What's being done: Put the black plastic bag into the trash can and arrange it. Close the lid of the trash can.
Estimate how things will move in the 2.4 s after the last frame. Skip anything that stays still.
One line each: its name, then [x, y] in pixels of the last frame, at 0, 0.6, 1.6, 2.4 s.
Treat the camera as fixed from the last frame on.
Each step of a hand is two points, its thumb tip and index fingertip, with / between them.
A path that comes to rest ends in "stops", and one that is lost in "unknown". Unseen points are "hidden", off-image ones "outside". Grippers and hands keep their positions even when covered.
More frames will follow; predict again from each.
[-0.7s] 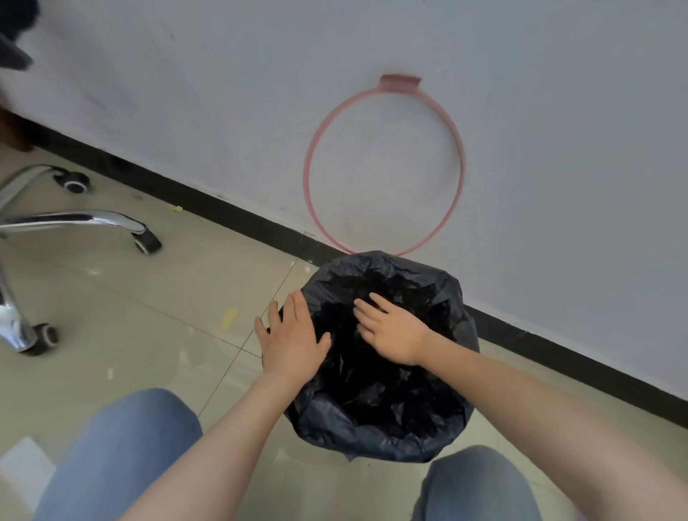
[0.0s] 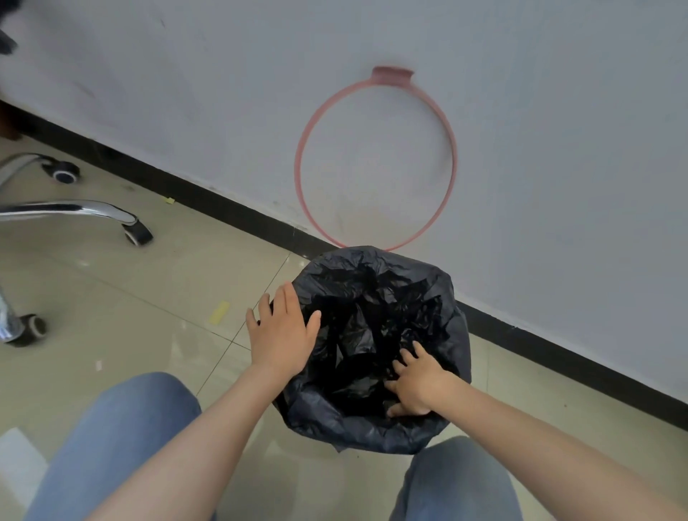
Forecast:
pink trash can ring lid: [375, 165] [375, 165] [374, 170] [378, 345]
left hand: [315, 308]/[285, 279] [319, 312]/[297, 278] [321, 308]/[297, 275] [285, 314]/[256, 288]
right hand: [385, 409]/[382, 375] [384, 309]/[379, 302] [373, 114]/[378, 61] [375, 501]/[372, 461]

